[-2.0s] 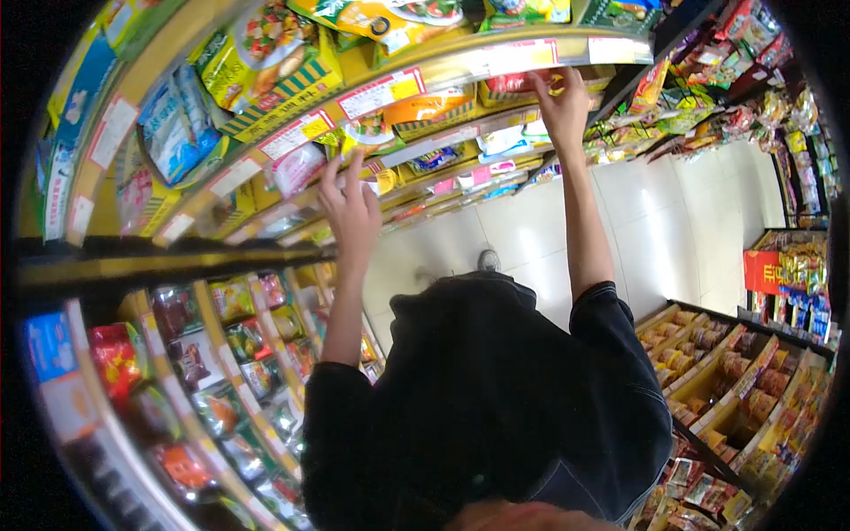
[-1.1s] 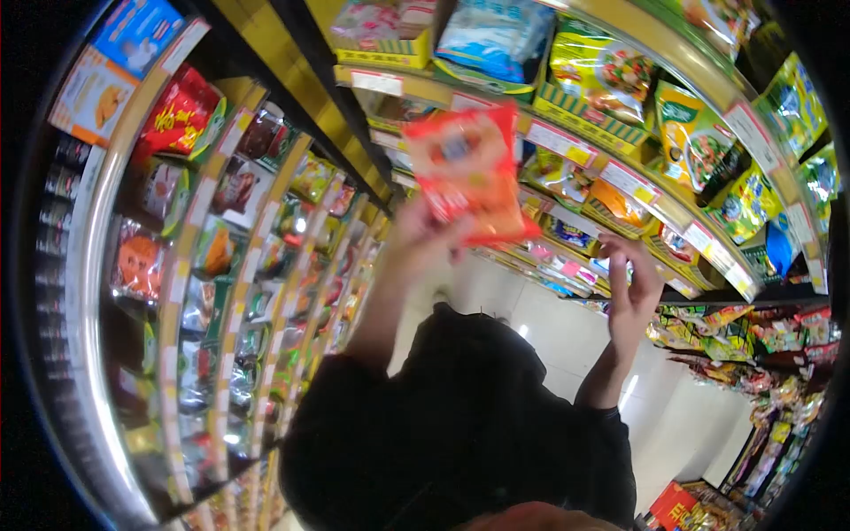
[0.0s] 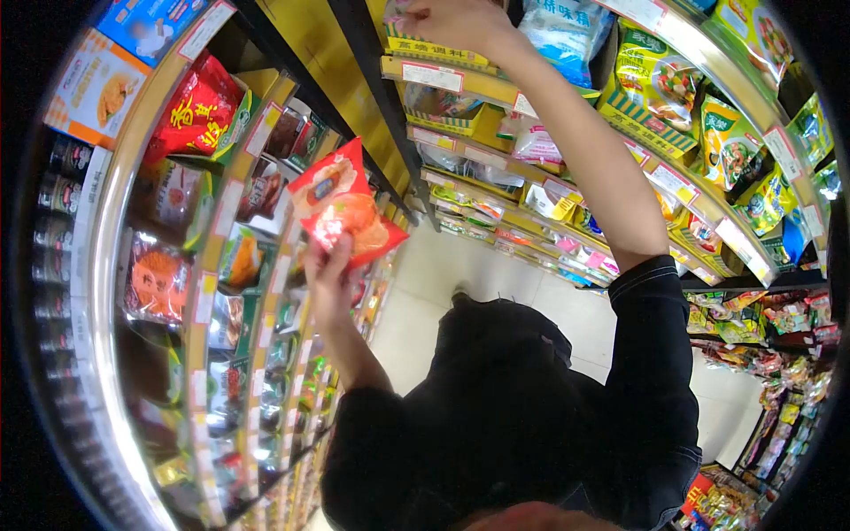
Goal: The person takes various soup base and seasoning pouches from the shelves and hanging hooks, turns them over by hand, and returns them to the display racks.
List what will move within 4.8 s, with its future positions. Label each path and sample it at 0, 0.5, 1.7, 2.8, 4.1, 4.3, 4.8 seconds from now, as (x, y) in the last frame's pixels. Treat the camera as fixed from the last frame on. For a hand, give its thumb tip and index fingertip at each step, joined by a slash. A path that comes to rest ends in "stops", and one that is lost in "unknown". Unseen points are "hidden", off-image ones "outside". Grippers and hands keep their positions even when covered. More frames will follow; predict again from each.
red seasoning pouch: (343, 206) (345, 157) outside hidden (452, 11) stops
pink and white seasoning pouch: (405, 13) (439, 15) (598, 327) (694, 260) (708, 237) stops
left hand: (339, 234)/(330, 214) (342, 186)/(341, 177) outside (693, 267)/(685, 268) (569, 301)/(571, 297) (489, 300)/(491, 299) (443, 341)/(446, 343)
right hand: (412, 23)/(409, 15) outside (636, 301)/(625, 306) (702, 301)/(718, 283) (618, 319)/(617, 314) (642, 297)/(641, 292) (646, 219)/(666, 196)

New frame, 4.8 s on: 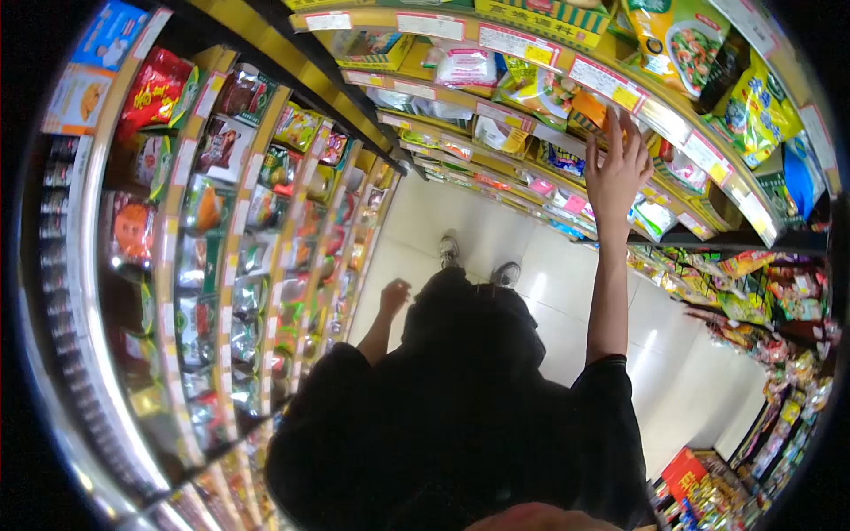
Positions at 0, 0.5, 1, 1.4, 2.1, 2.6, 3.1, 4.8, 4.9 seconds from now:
orange and white seasoning pouch: (592, 110) (603, 115) (612, 113) (611, 116) (607, 110) (607, 118) (587, 154) (484, 45) outside
green and yellow seasoning pouch: outside outside outside outside outside outside outside (578, 252) (567, 268)
left hand: (406, 284)/(409, 286) (389, 282)/(393, 283) (365, 288)/(370, 291) (367, 301)/(371, 303) (390, 266)/(393, 268) (392, 234)/(396, 233) (507, 179)/(516, 170) (439, 7)/outside outside
right hand: (595, 140)/(613, 109) (588, 146)/(613, 120) (590, 128)/(609, 131) (593, 135)/(611, 136) (628, 119)/(640, 125) (634, 116)/(633, 119) (597, 202)/(601, 194) (596, 272)/(593, 266) (583, 283)/(579, 278)

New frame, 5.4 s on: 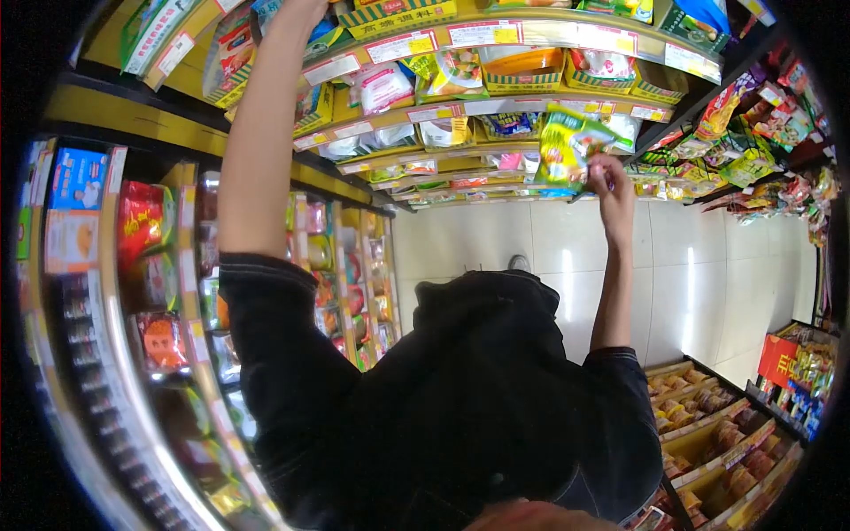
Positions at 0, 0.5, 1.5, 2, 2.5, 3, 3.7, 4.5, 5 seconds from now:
green and yellow seasoning pouch: (571, 150) (528, 57) (511, 63) (523, 67) (523, 67) (523, 67) hidden hidden hidden
left hand: outside outside (424, 282)/(426, 281) (434, 320)/(432, 317) (489, 300)/(481, 300) (648, 332)/(632, 326) (786, 278)/(776, 290) (826, 305)/(816, 318) (823, 265)/(818, 275)
right hand: (592, 166)/(589, 159) (556, 51)/(561, 44) (530, 82)/(540, 66) (517, 276)/(518, 275) (549, 324)/(548, 319) (673, 345)/(672, 336) (772, 291)/(774, 282) (816, 302)/(816, 289) (816, 271)/(817, 261)

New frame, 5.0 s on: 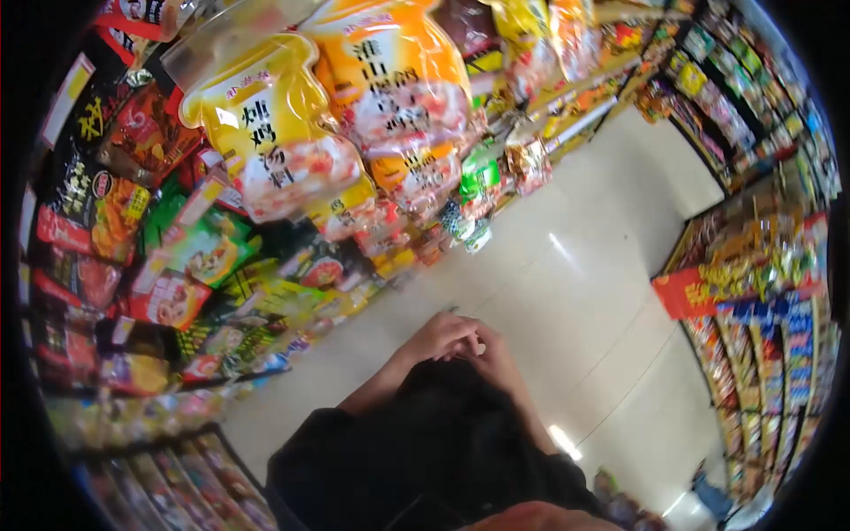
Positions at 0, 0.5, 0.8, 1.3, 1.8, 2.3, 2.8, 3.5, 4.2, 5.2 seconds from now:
orange soup base pouch: (392, 73) (392, 73) (433, 93) (526, 43) (547, 203) (475, 207) (435, 179) (432, 163) (426, 165) (420, 170)
yellow chicken soup base pouch: (272, 129) (272, 129) (272, 129) (272, 129) (272, 129) (272, 129) (272, 129) (272, 129) (272, 129) (363, 176)
left hand: (472, 323)/(473, 349) (416, 183)/(412, 169) (439, 130)/(436, 121) (550, 82)/(528, 67) (563, 271)/(556, 256) (493, 273)/(482, 267) (454, 204)/(425, 176) (434, 154)/(410, 129) (443, 184)/(426, 162) (425, 209)/(340, 173)
right hand: (457, 348)/(458, 323) (535, 230)/(526, 229) (556, 235)/(548, 239) (556, 225)/(548, 230) (564, 190)/(523, 192) (496, 182)/(479, 178) (440, 173)/(429, 168) (433, 156)/(429, 156) (519, 204)/(508, 198) (510, 229)/(498, 227)

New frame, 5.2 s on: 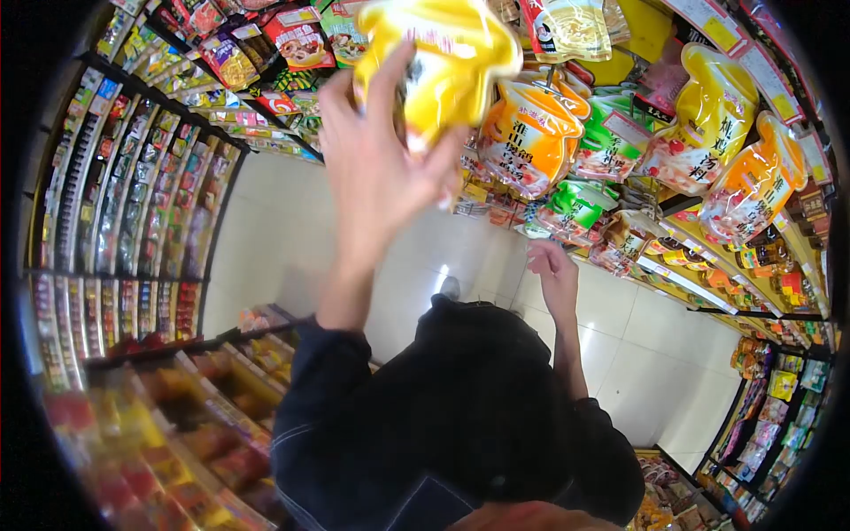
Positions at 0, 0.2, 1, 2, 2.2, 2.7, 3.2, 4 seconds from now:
yellow chicken soup base pouch: (432, 73) (475, 190) (430, 126) (440, 110) (446, 105) stops
orange soup base pouch: (754, 183) (754, 183) (754, 183) (754, 183) (754, 183) (754, 183) (777, 224) (523, 208)
left hand: (455, 138)/(410, 54) (485, 241)/(456, 182) (438, 81)/(438, 73) (439, 67)/(436, 59) (449, 51)/(440, 44) (428, 118)/(394, 93) (453, 276)/(456, 255) (470, 194)/(484, 187)
right hand: (538, 253)/(534, 242) (523, 209)/(525, 181) (450, 89)/(468, 79) (518, 245)/(516, 237) (529, 257)/(528, 248) (729, 251)/(770, 267) (779, 239)/(800, 245) (506, 241)/(565, 205)

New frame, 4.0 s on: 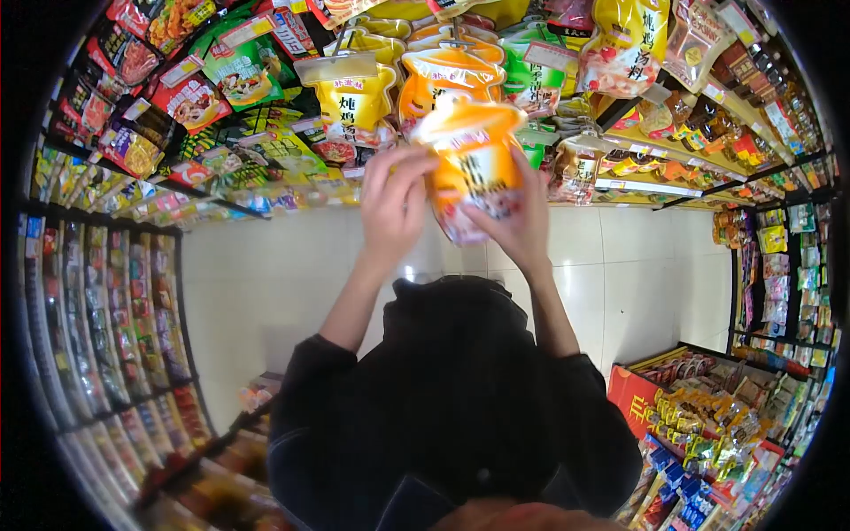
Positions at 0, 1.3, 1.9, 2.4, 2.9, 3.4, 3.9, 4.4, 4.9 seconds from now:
orange soup base pouch: (474, 170) (461, 96) (455, 107) stops
yellow chicken soup base pouch: (627, 42) (627, 42) (642, 43) (632, 100) (409, 196) (336, 129) (347, 121) stops
left hand: (417, 176)/(430, 162) (470, 90)/(475, 51) (463, 140)/(458, 98) (438, 143)/(431, 116) (377, 144)/(378, 141) (326, 82)/(328, 69) (339, 70)/(343, 55) (331, 66)/(334, 52) (333, 76)/(334, 57)
right hand: (470, 210)/(516, 149) (514, 154)/(544, 112) (607, 63)/(676, 46) (600, 156)/(669, 118) (403, 257)/(426, 202) (393, 241)/(398, 199) (442, 241)/(457, 206) (454, 242)/(466, 209) (479, 241)/(489, 216)

